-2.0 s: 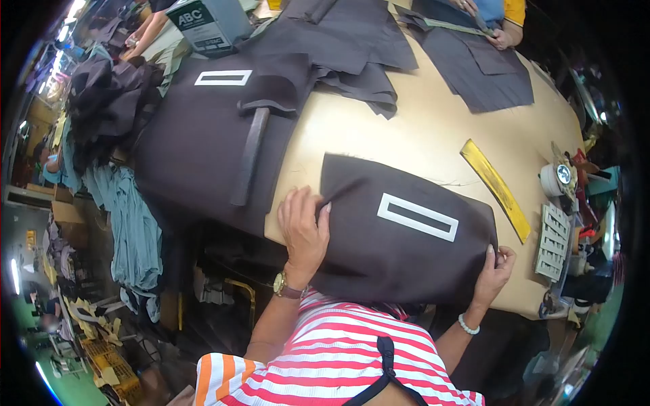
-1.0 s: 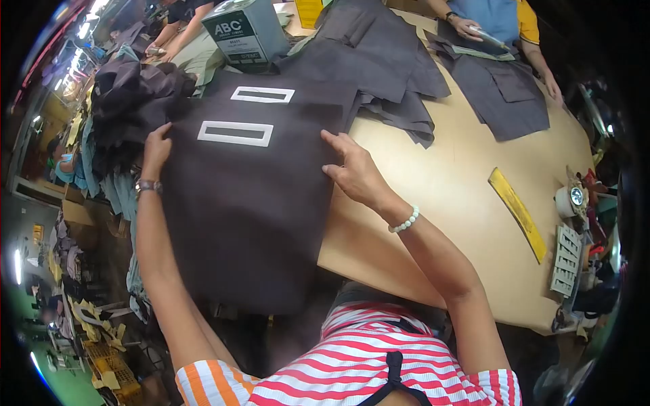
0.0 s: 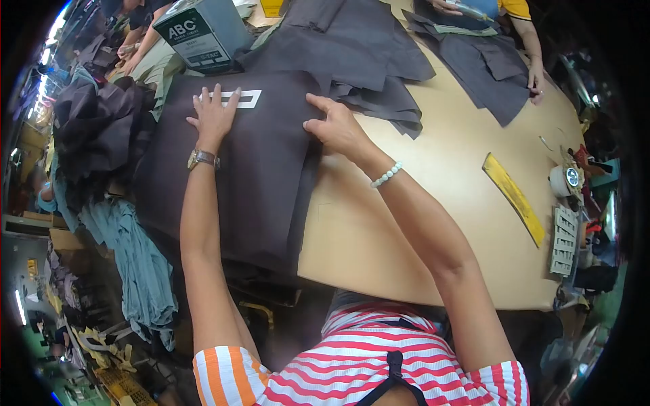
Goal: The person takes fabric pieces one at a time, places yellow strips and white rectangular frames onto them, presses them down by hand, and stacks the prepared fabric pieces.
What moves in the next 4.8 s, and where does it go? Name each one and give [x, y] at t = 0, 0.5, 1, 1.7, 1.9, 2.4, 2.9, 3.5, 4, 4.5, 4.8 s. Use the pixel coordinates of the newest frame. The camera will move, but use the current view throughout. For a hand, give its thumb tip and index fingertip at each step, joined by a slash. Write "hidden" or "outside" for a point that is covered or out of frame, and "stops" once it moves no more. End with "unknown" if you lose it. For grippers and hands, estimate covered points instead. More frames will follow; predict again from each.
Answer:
dark fabric piece with white frame: [239, 167] [247, 170] [256, 172] stops
dark fabric piece: hidden hidden hidden hidden hidden [480, 357] [488, 354] [524, 261] [451, 229] [450, 240] [455, 256]
metal hammer: hidden [327, 134] [269, 188] [294, 188] stops
right hand: [310, 126]/[312, 97] [340, 142]/[340, 111] [305, 167]/[306, 126] [514, 312]/[525, 311] [504, 321]/[508, 322] [515, 327]/[511, 328] [530, 340]/[520, 343] [544, 183]/[526, 172] [481, 281]/[508, 270] [483, 240]/[507, 221] [478, 278]/[503, 265]

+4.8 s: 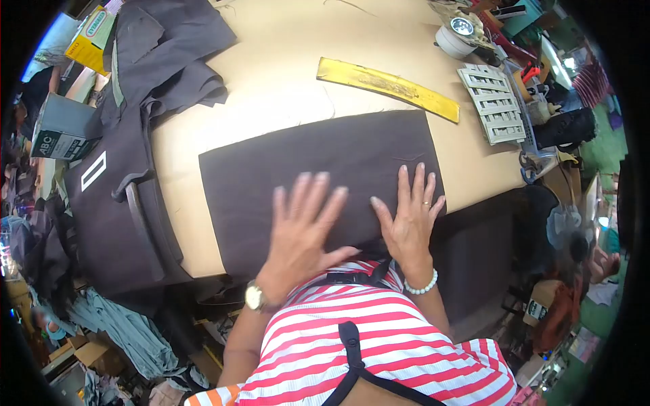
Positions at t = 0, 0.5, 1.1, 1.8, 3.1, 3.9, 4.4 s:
yellow strip: [390, 86] [387, 89] [303, 168] [313, 155] [312, 152] [310, 152] [316, 152]
left hand: [354, 251]/[340, 189] [367, 254]/[363, 202] [366, 250]/[356, 201] [255, 206]/[235, 180] [253, 206]/[244, 184] stops
right hand: [376, 196]/[405, 165] [382, 85]/[397, 75] [340, 134]/[353, 117] [410, 158]/[408, 141] [394, 162]/[397, 141] [393, 162]/[397, 141] [391, 164]/[395, 146]

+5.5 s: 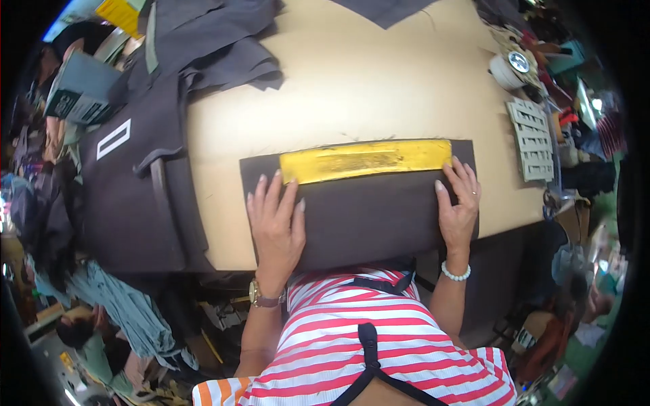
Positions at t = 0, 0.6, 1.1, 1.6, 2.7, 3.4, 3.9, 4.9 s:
white rectangular frame: hidden hidden hidden hidden [565, 134] [375, 189] stops
left hand: [296, 206]/[292, 181] [300, 205]/[294, 181] [317, 198]/[318, 169] [317, 199]/[318, 170] [315, 186]/[317, 173] [317, 190]/[311, 165] stops
right hand: [440, 185]/[447, 166] [437, 184]/[445, 168] [506, 149]/[508, 146] [529, 161]/[539, 162] [579, 191]/[586, 181] [424, 182]/[427, 165] [426, 184]/[437, 167] [424, 184]/[436, 167]

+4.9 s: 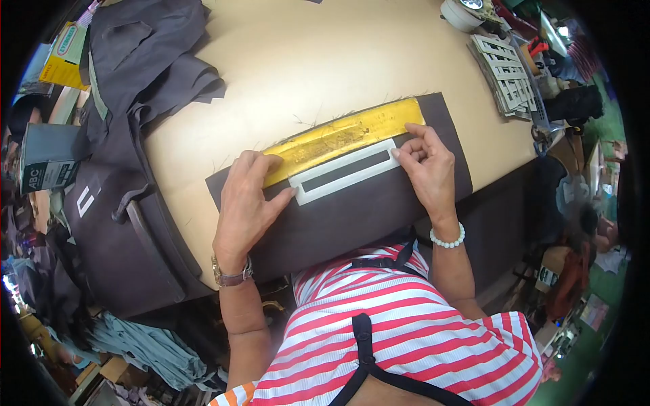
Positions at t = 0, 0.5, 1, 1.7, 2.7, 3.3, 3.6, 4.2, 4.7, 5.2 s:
dark fabric piece: [343, 203] [343, 203] [343, 203] [343, 203] [343, 203] [160, 333] [127, 301] [117, 246] [123, 254] [116, 249]
metal hammer: [144, 236] [144, 236] [144, 236] [144, 236] [144, 236] hidden hidden hidden hidden [171, 206]
white rectangular frame: [344, 172] [344, 169] [346, 167] [346, 167] [346, 167] [120, 303] [71, 258] [87, 197] stops
left hand: [287, 190]/[275, 166] [289, 211]/[305, 192] [283, 219]/[304, 190] [283, 226]/[306, 200] [251, 232]/[214, 221] [114, 362]/[101, 363] [67, 298]/[63, 289] [76, 221]/[68, 217] [97, 181]/[84, 180] [98, 182]/[84, 184]
right hand: [398, 151]/[406, 129] [402, 157]/[403, 151] [328, 205]/[330, 162] [334, 215]/[334, 187] [414, 99]/[431, 80] [164, 208]/[152, 186] [92, 204]/[86, 177] [120, 163]/[119, 125] [134, 174]/[121, 135] [176, 150]/[157, 111]

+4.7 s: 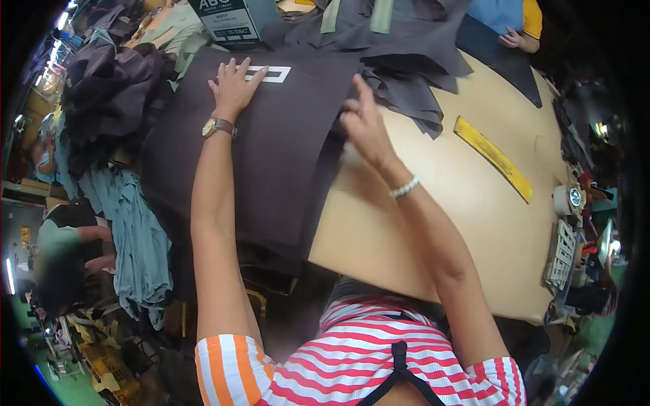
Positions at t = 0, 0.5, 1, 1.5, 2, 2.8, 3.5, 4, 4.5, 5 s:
dark fabric piece: [254, 152] [269, 142] stops
dark fabric piece: hidden hidden hidden hidden [472, 369] [545, 313] [475, 240] [472, 245] [484, 256] [455, 254]
metal hammer: hidden [368, 172] [292, 152] [297, 153] stops
left hand: [267, 74]/[247, 60] [267, 76]/[244, 62] [252, 75]/[244, 62] [240, 81]/[236, 61] [237, 74]/[231, 59] [432, 268]/[448, 218] [440, 217]/[414, 181] [414, 210]/[393, 169] [418, 238]/[430, 206] [419, 277]/[427, 234]
right hand: [344, 115]/[357, 79] [390, 139]/[407, 104] [320, 122]/[334, 88] [501, 313]/[516, 313] [491, 329]/[494, 329] [580, 274]/[562, 261] [513, 224]/[525, 230] [532, 273]/[534, 276] [534, 269]/[551, 257] [511, 287]/[514, 281]

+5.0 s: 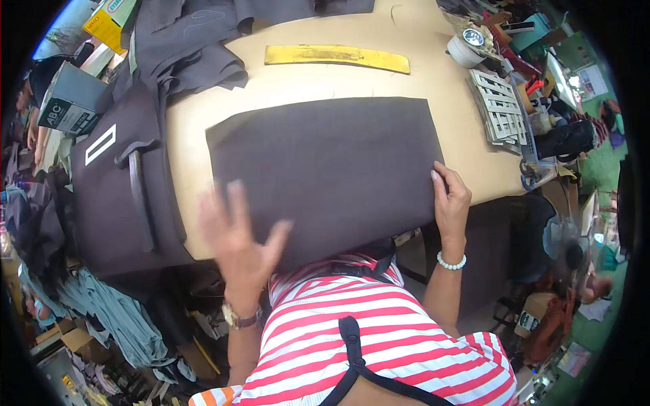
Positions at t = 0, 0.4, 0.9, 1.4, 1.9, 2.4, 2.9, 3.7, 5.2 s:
yellow strip: [338, 57] [338, 57] [340, 58] [322, 157] [332, 145] [330, 130] [330, 127] [330, 126] [329, 122]
left hand: [280, 225]/[241, 184] [352, 239]/[372, 190] [357, 254]/[371, 200] [368, 238]/[362, 186] [266, 179]/[257, 153] [269, 166]/[258, 141] stops
right hand: [436, 173]/[437, 164] [414, 110]/[422, 97] [326, 56]/[340, 46] [361, 119]/[373, 102] [411, 146]/[418, 127] [406, 142]/[408, 125] [404, 141]/[407, 121] stops

